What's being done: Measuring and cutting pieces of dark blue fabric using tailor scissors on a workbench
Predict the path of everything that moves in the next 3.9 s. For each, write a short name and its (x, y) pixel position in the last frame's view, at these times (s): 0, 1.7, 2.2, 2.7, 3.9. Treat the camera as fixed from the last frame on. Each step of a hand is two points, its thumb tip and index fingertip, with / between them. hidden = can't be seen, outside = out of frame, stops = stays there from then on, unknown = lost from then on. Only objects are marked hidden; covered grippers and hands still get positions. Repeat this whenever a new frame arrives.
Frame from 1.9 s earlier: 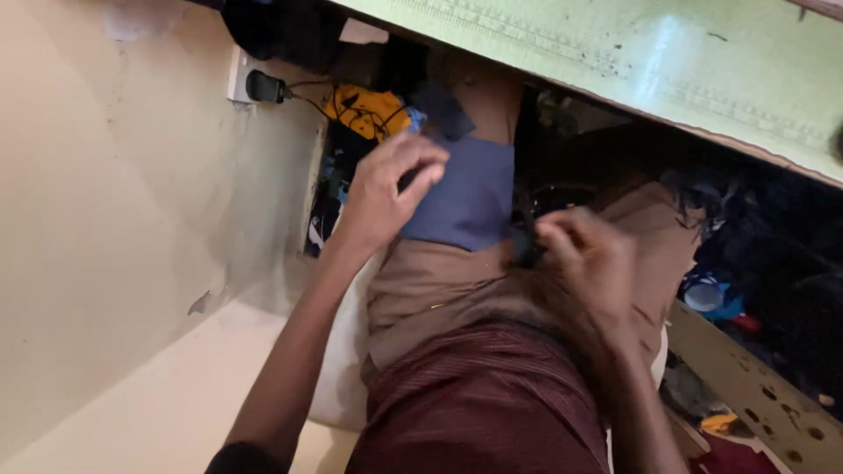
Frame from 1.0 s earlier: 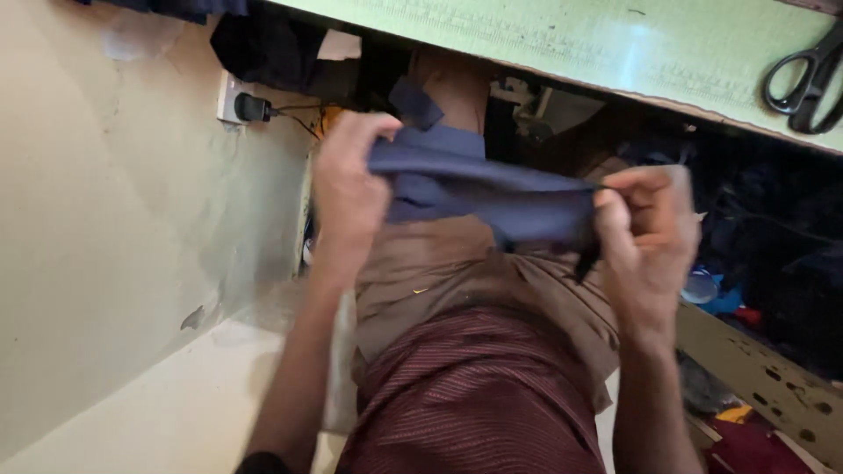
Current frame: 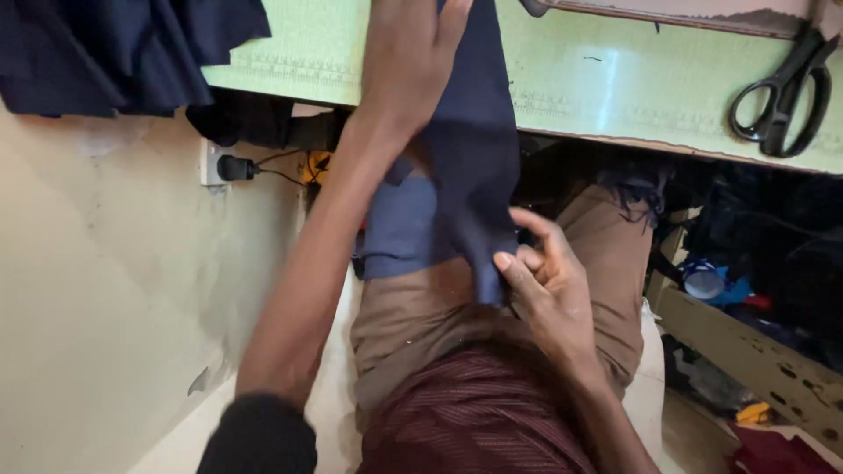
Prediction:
dark blue fabric piece: (472, 138) outside (451, 12) (467, 42) (444, 55)
right hand: (499, 257)/(507, 217) (483, 83)/(507, 61) (466, 105)/(488, 66) (490, 143)/(493, 102) (557, 80)/(536, 77)

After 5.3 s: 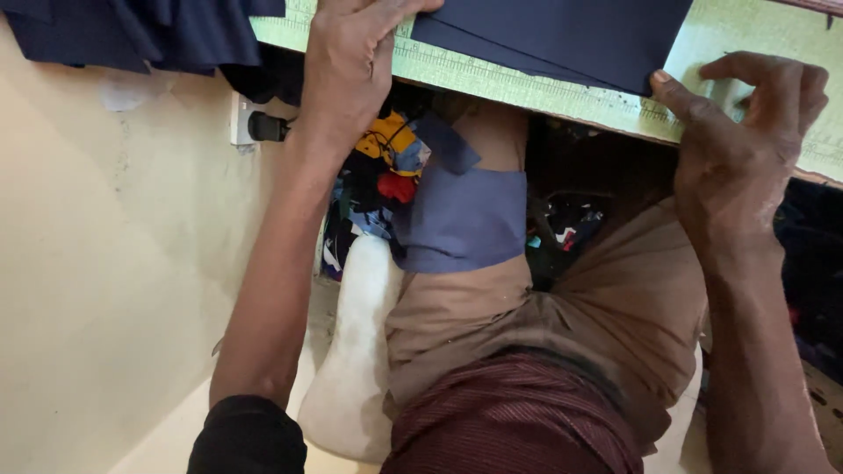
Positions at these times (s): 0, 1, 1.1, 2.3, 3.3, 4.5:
black-handled tailor scissors: outside outside outside (595, 270) (588, 194) (672, 266)
dark blue fabric piece: (551, 33) (579, 24) (583, 21) (653, 63) (656, 32) (716, 53)
left hand: (387, 17)/outside (444, 21)/(489, 13) (445, 31)/(498, 17) (576, 102)/(572, 92) (583, 99)/(576, 90) (661, 83)/outside
right hand: (692, 83)/(651, 76) (747, 76)/(711, 73) (752, 74)/(730, 70) (594, 341)/(571, 338) (559, 247)/(563, 264) (647, 330)/(620, 346)

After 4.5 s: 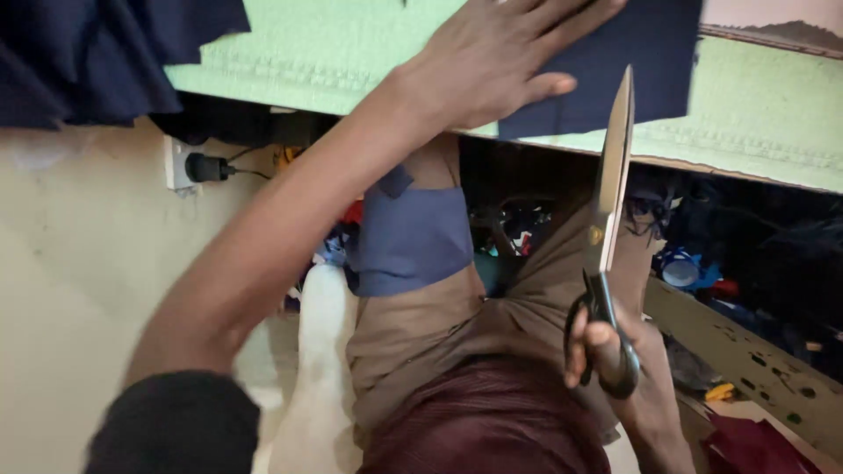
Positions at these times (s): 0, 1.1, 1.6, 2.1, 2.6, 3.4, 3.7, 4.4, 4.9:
black-handled tailor scissors: (601, 257) (530, 223) (535, 229) (553, 238) (522, 181) (507, 171) (503, 140) (516, 130) (568, 179)
dark blue fabric piece: (606, 66) (443, 27) (438, 32) (440, 44) (436, 42) (433, 43) (437, 45) (439, 52) (462, 57)
left hand: (567, 95)/(601, 9) (491, 55)/outside (474, 55)/outside outside (466, 23)/outside (463, 42)/outside (462, 51)/outside (460, 51)/outside outside
right hand: (586, 319)/(569, 338) (495, 304)/(548, 285) (503, 313)/(555, 304) (532, 316)/(577, 330) (490, 265)/(549, 255) (474, 256)/(529, 257) (467, 226)/(523, 197) (490, 204)/(519, 241) (544, 268)/(583, 257)

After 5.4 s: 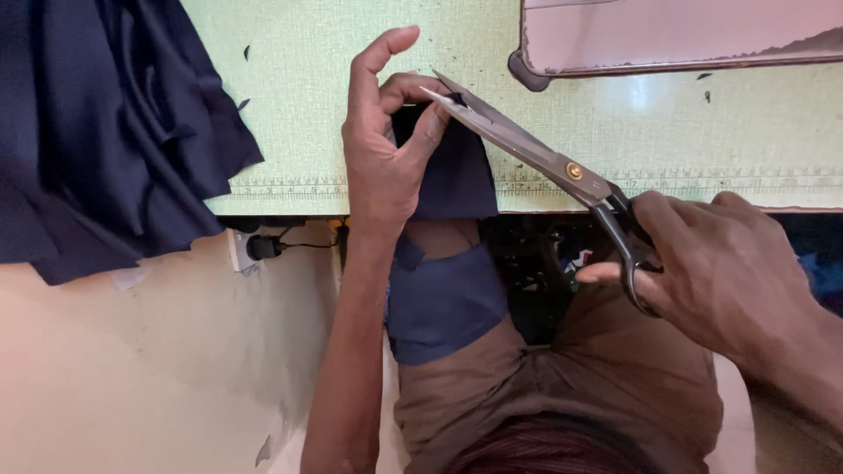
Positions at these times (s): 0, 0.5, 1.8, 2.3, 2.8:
black-handled tailor scissors: (580, 178) (698, 197) outside stops
dark blue fabric piece: (450, 161) (448, 159) outside hidden hidden
left hand: (447, 101)/(408, 37) (441, 80)/(383, 6) outside (326, 149)/(318, 128) (403, 286)/(395, 265)
right hand: (585, 284)/(663, 247) (675, 284)/(691, 276) outside (516, 135)/(526, 139) (474, 285)/(472, 257)

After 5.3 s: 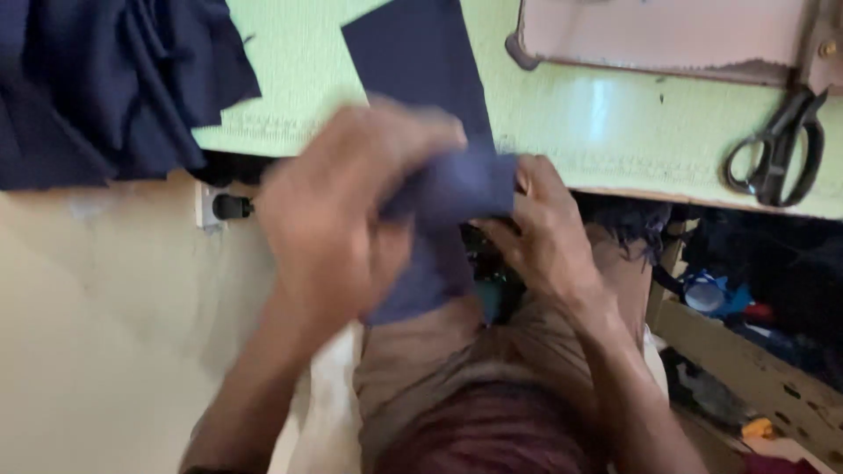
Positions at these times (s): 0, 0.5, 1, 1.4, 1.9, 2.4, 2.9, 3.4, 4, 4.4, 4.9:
black-handled tailor scissors: (796, 112) (796, 112) (796, 112) (796, 112) (796, 112) (796, 112) (796, 112) (796, 112) (796, 112) (796, 112) (784, 133)
dark blue fabric piece: (454, 184) (435, 87) (436, 99) (432, 98) (428, 101) (429, 112) (442, 108) (468, 98) (434, 107) (423, 121) (443, 110)
right hand: (475, 205)/(475, 189) (482, 184)/(500, 144) (487, 182)/(506, 147) (484, 180)/(504, 146) (481, 179)/(502, 147) (483, 189)/(502, 153) (519, 160)/(546, 122) (515, 169)/(517, 122) (562, 141)/(534, 130) (551, 138)/(523, 140) (557, 135)/(538, 133)

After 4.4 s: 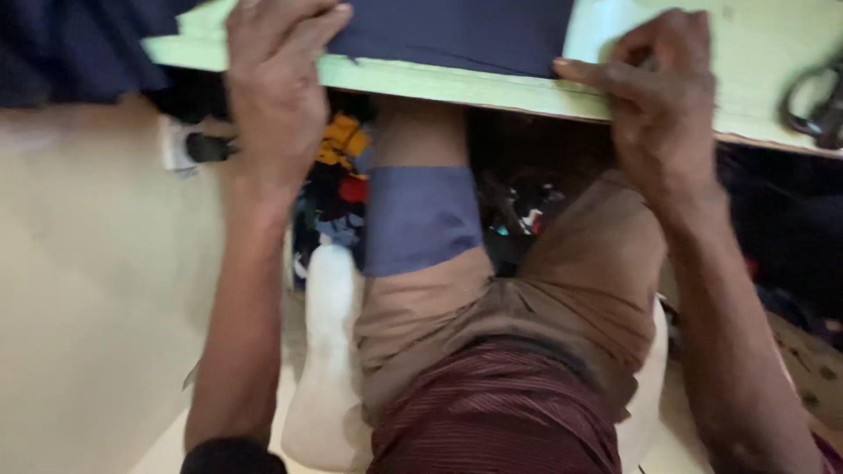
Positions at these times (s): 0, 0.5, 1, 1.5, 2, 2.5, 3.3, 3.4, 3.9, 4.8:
black-handled tailor scissors: (817, 95) (817, 95) (817, 96) (817, 96) (549, 256) (526, 224) (517, 184) (512, 171) (507, 148) (574, 245)
dark blue fabric piece: (441, 29) (463, 18) (499, 20) (564, 30) (554, 39) (548, 42) (545, 18) (544, 11) (585, 9) outside
left hand: (316, 27)/(347, 10) (320, 26)/outside (370, 49)/(401, 29) (487, 105)/(490, 82) (493, 87)/(485, 91) (490, 82)/(485, 94) (487, 87)/(483, 93) (483, 88)/(482, 95) (497, 153)/(488, 146) outside
right hand: (594, 57)/(561, 58) (597, 55)/(575, 52) (644, 53)/(631, 60) (783, 135)/(784, 136) (562, 329)/(534, 331) (514, 293)/(518, 294) (506, 251)/(525, 280) (509, 241)/(513, 267) (511, 220)/(524, 263) (590, 298)/(569, 346)

